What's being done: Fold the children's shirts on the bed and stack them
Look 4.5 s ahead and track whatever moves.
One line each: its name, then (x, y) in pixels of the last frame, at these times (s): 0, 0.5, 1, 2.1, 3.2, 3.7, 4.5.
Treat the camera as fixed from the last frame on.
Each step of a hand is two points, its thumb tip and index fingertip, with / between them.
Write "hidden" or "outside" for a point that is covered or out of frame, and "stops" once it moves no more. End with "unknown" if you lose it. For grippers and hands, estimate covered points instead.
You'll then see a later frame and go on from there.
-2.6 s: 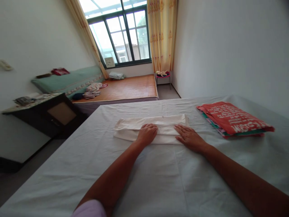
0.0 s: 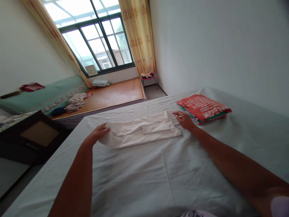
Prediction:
white shirt: (140, 131) (159, 126) (157, 126) (158, 127) (156, 129) (159, 128) (167, 118)
left hand: (114, 129)/(113, 128) (163, 119)/(164, 117) (145, 121)/(147, 118) (151, 129)/(149, 123) unknown
right hand: (175, 117)/(171, 115) (177, 118)/(173, 117) (166, 121)/(161, 118) (152, 128)/(150, 122) (163, 120)/(164, 114) (166, 121)/(167, 116) (178, 107)/(172, 102)

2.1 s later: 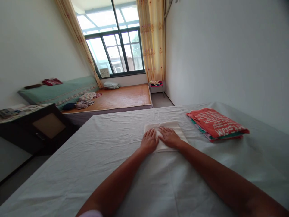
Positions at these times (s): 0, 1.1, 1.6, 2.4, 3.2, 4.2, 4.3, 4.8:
white shirt: (165, 136) (164, 138) (167, 138) (180, 129) (231, 118) (231, 118) (231, 118) (227, 119)
red shirt with white lettering: (217, 122) (217, 122) (217, 122) (217, 122) (217, 122) (217, 122) (217, 122) (205, 124)
green and pink striped shirt: (222, 138) (222, 138) (222, 138) (222, 138) (222, 138) (222, 138) (222, 138) (198, 128)
right hand: (159, 137)/(158, 130) (171, 130)/(173, 124) (175, 131)/(176, 126) (192, 119)/(186, 113) (209, 100)/(210, 94) (202, 118)/(200, 114) (208, 116)/(205, 113) (231, 118)/(232, 124)

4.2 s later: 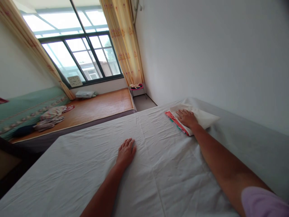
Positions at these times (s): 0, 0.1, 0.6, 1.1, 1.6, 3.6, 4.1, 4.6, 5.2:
white shirt: (197, 119) (197, 119) (195, 115) (194, 116) (190, 117) outside hidden hidden hidden
red shirt with white lettering: (178, 122) (178, 122) (179, 122) (178, 123) (177, 125) (5, 190) stops
green and pink striped shirt: (179, 128) (179, 128) (185, 125) (183, 126) (178, 127) outside outside (57, 192) outside
light pink shirt: hidden hidden hidden hidden hidden (57, 186) (28, 208) (72, 161) outside
orange cartoon T-shirt: hidden hidden hidden hidden hidden (79, 183) (55, 211) stops
left hand: (134, 147)/(134, 141) (134, 147)/(134, 141) (134, 146)/(134, 140) (134, 146)/(134, 140) (134, 147)/(135, 141) outside outside (46, 201)/(44, 199) outside
right hand: (178, 116)/(176, 113) (183, 114)/(180, 111) (200, 111)/(202, 116) (196, 112)/(195, 115) (192, 115)/(191, 116) (85, 150)/(85, 150) (60, 158)/(63, 157) (89, 121)/(91, 119) (56, 162)/(56, 161)

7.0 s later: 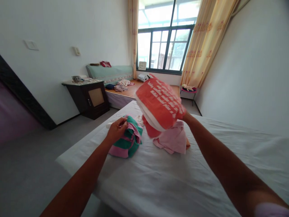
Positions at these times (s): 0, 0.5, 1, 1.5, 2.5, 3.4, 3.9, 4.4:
white shirt: (110, 127) (127, 124) (141, 96) (143, 137) (143, 126) (150, 148) stops
red shirt with white lettering: hidden (159, 165) (156, 133) (153, 112) stops
green and pink striped shirt: (126, 139) (134, 134) (140, 123) (140, 147) (160, 129) stops
light pink shirt: (173, 139) (162, 133) (157, 117) (154, 116) hidden (147, 121) stops
orange cartoon T-shirt: (188, 143) (179, 120) (169, 96) (170, 121) (174, 128) (174, 128) (134, 144) hidden
left hand: (127, 122)/(127, 123) (139, 133)/(137, 122) (132, 122)/(136, 115) (132, 133)/(135, 130) (121, 121)/(120, 117) (120, 118)/(119, 115) (129, 130)/(132, 128) (148, 131)/(152, 128)

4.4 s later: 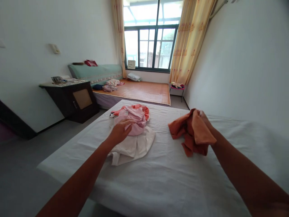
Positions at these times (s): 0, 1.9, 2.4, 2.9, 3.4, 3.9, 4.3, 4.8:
orange cartoon T-shirt: hidden (184, 144) (196, 132) (197, 129) (190, 152) (188, 152) (188, 135) (194, 136)

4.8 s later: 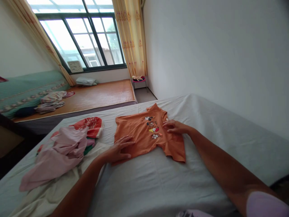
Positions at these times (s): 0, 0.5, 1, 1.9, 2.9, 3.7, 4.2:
orange cartoon T-shirt: (147, 134) (148, 134) (147, 132) (145, 129) stops
left hand: (130, 159)/(136, 145) (117, 161)/(122, 162) (122, 146)/(121, 145) unknown
right hand: (167, 131)/(163, 127) (181, 135)/(177, 134) (174, 124)/(172, 125) (175, 129)/(174, 128) (164, 128)/(163, 122) (162, 121)/(161, 122) (154, 108)/(157, 110)

